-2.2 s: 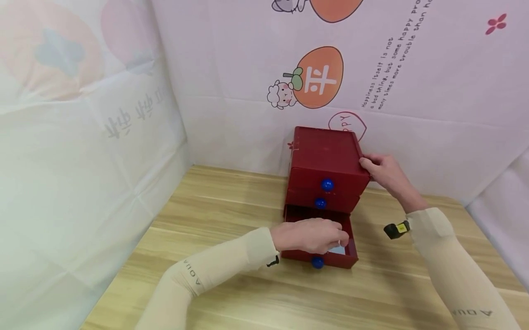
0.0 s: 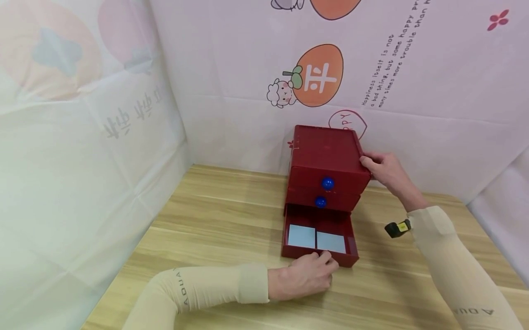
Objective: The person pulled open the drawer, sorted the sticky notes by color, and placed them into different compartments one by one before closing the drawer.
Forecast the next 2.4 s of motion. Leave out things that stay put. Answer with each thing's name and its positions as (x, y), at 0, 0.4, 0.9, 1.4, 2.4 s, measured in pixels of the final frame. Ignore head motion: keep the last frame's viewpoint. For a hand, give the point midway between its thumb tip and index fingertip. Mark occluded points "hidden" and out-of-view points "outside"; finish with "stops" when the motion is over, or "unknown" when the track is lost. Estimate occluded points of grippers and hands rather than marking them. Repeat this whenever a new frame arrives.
red drawer with blue knob: (320, 242) (319, 240) (320, 234) (320, 233) (317, 219)
left hand: (327, 275) (325, 272) (327, 263) (325, 261) (324, 238)

